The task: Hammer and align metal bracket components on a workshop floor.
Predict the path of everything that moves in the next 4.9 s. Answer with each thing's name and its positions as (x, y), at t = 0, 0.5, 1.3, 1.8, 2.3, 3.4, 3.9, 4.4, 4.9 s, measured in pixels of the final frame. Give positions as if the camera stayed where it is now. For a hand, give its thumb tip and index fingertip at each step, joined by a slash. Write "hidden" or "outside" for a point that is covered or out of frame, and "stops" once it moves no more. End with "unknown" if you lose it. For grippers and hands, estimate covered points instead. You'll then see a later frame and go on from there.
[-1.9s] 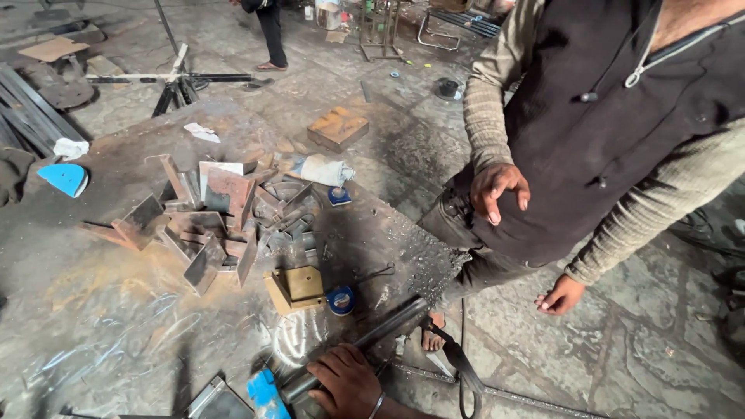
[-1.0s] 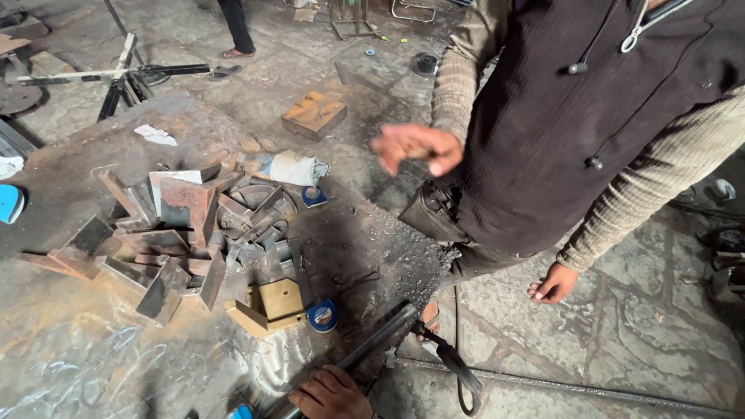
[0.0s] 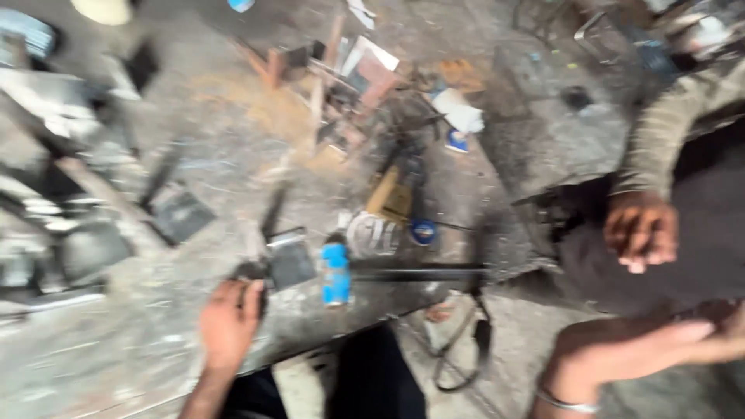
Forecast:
small steel punch: hidden (243, 271) (244, 271) hidden hidden (233, 290) hidden hidden hidden
left hand: (256, 284)/(248, 287) (256, 275)/(248, 279) (256, 274)/(248, 281) (263, 339)/(259, 340) unknown
right hand: (714, 336)/(740, 312) (311, 362)/(344, 294) (388, 257)/(403, 242) (382, 259)/(393, 249) (380, 257)/(391, 250) (390, 251)/(399, 243) (388, 251)/(395, 243) stops

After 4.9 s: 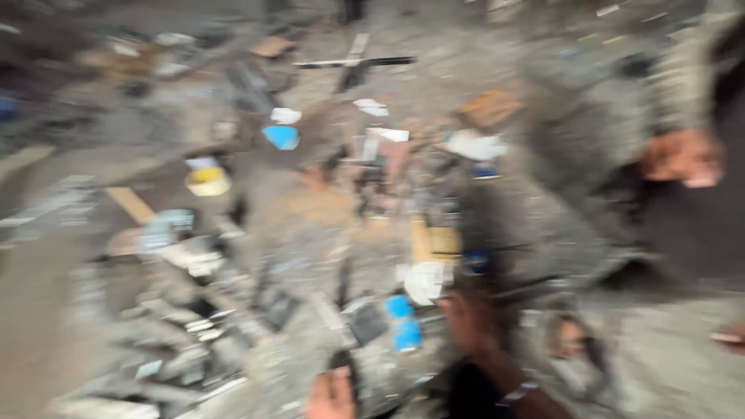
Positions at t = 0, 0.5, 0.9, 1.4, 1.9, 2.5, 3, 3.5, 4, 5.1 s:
small steel punch: hidden hidden (323, 369) (275, 291) (303, 253) (295, 171) (186, 289) (317, 261) hidden (379, 337)
steel corner bracket with square plate: (359, 320) (359, 320) (359, 320) (359, 320) (351, 318) (323, 187) (316, 228) (316, 228) hidden hidden
steel corner bracket with square plate: (270, 308) (270, 308) (270, 308) (270, 308) (270, 308) (270, 308) (271, 315) (353, 336) (360, 334) (360, 334)
left hand: (340, 373)/(335, 379) (337, 372)/(333, 374) (330, 366)/(333, 374) (277, 288)/(291, 292) (307, 253)/(313, 261) (293, 174)/(300, 174) (183, 290)/(198, 292) (309, 251)/(319, 259) (296, 299)/(305, 301) (382, 335)/(377, 344)
right hand: (440, 304)/(449, 297) (442, 302)/(448, 296) (448, 301)/(452, 294) (448, 302)/(452, 296) (446, 300)/(452, 295) (452, 297)/(458, 297) (451, 303)/(458, 303) (456, 303)/(461, 302) (458, 303)/(464, 306) (461, 305)/(467, 311)

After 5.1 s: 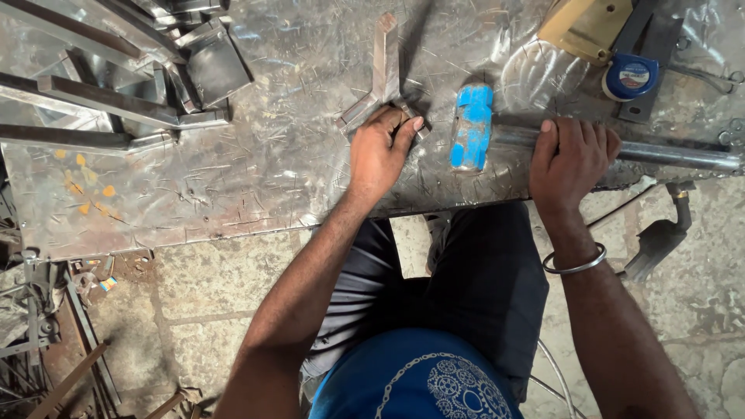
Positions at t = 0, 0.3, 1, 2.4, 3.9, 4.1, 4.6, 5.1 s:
blue-headed hammer with steel handle: (471, 128) (471, 128) (471, 128) (465, 133) (415, 114) (473, 103) (464, 105) (469, 120)
left hand: (420, 120)/(407, 128) (420, 122)/(408, 129) (423, 124)/(412, 129) (420, 128)/(415, 124) (421, 138)/(418, 126) (423, 137)/(421, 122) stops
right hand: (550, 124)/(549, 132) (550, 125)/(548, 133) (553, 127)/(551, 134) (519, 148)/(545, 131) (479, 182)/(511, 178) (512, 186)/(542, 181) (502, 182)/(529, 177) (503, 187)/(524, 189)

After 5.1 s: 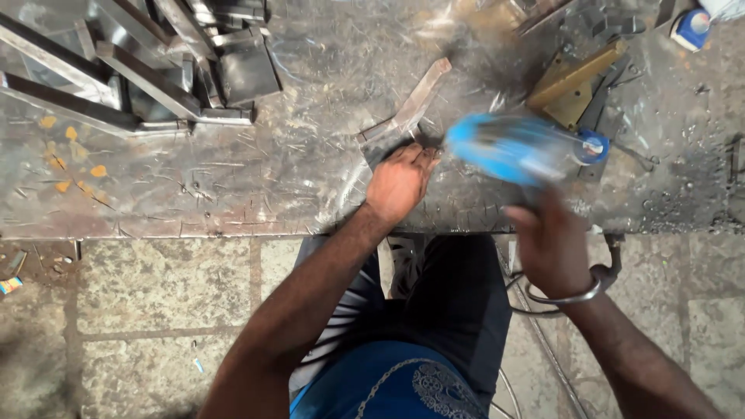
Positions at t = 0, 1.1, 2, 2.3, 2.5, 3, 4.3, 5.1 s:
blue-headed hammer with steel handle: (512, 149) (488, 144) (490, 141) (490, 141) (490, 141) (490, 141) (446, 151) (441, 158)
small steel punch: (428, 148) (470, 29) (397, 161) (399, 160) (400, 159) (404, 163) (406, 158) (405, 157)
steel corner bracket with square plate: (402, 125) (413, 156) (424, 133) stops
left hand: (435, 164)/(431, 151) (481, 45)/(468, 63) (405, 167)/(400, 168) (409, 166)/(398, 172) (410, 166)/(400, 170) (411, 169)/(403, 164) (413, 178)/(409, 166) (412, 179)/(409, 166)
right hand: (526, 206)/(534, 211) (513, 177)/(541, 172) (516, 179)/(541, 172) (516, 182)/(541, 174) (517, 182)/(542, 174) (518, 182)/(542, 176) (477, 211)/(496, 213) (478, 216)/(499, 215)

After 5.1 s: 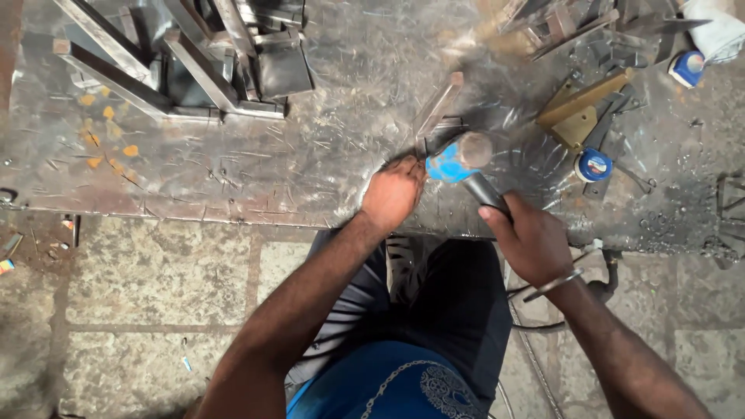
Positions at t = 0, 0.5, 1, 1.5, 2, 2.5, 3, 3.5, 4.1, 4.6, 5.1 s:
blue-headed hammer with steel handle: (459, 158) (465, 157) (515, 148) (521, 147) stops
small steel punch: (419, 161) (420, 160) (385, 135) (426, 54) outside outside outside (387, 93) (396, 49) (463, 49) (408, 170)
steel corner bracket with square plate: (438, 126) (438, 126) (438, 126) (454, 136) (424, 50) outside outside outside outside hidden hidden
steel corner bracket with square plate: hidden hidden hidden outside outside outside outside (408, 127) (424, 160) (398, 166) (377, 151)
left hand: (425, 182)/(422, 170) (422, 181)/(419, 168) (395, 140)/(386, 149) (439, 63)/(438, 69) outside outside outside (400, 102)/(395, 106) (407, 55)/(416, 62) (464, 57)/(460, 75) (417, 179)/(409, 184)
right hand: (489, 214)/(508, 215) (500, 210)/(515, 215) (534, 188)/(557, 183) (536, 183)/(555, 180) (540, 181)/(560, 177) (541, 182)/(559, 185) (542, 185)/(559, 185) (535, 183)/(555, 181) (538, 184)/(555, 181) (539, 187)/(556, 184) (537, 193)/(552, 189)

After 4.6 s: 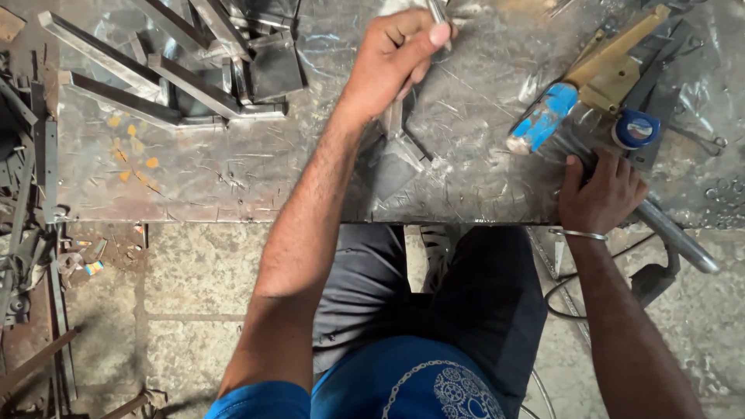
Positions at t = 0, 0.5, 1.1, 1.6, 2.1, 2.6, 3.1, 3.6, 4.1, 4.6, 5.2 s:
blue-headed hammer with steel handle: (544, 118) (544, 118) (544, 118) (544, 118) (544, 118) (544, 118) (544, 118) (539, 122) (433, 149) (440, 142) (535, 167)
small steel punch: (439, 17) (411, 154) (415, 149) (416, 152) (416, 153) (415, 153) (417, 154) (421, 159) (411, 157) (407, 156) (414, 163)
steel corner bracket with square plate: (398, 151) (386, 137) stops
left hand: (439, 26)/(442, 47) (420, 163)/(414, 169) (422, 154)/(416, 156) (422, 158)/(414, 156) (422, 158)/(416, 157) (422, 159)/(415, 158) (423, 161)/(418, 158) (423, 167)/(419, 157) (420, 173)/(416, 163) stops
right hand: (571, 160)/(593, 156) (571, 167)/(590, 161) (570, 169)/(590, 162) (570, 171)/(589, 164) (570, 173)/(590, 164) (572, 172)/(591, 165) (571, 172)/(592, 166) (562, 173)/(593, 172) (476, 206)/(501, 209) (479, 205)/(505, 206) (511, 216)/(518, 206)

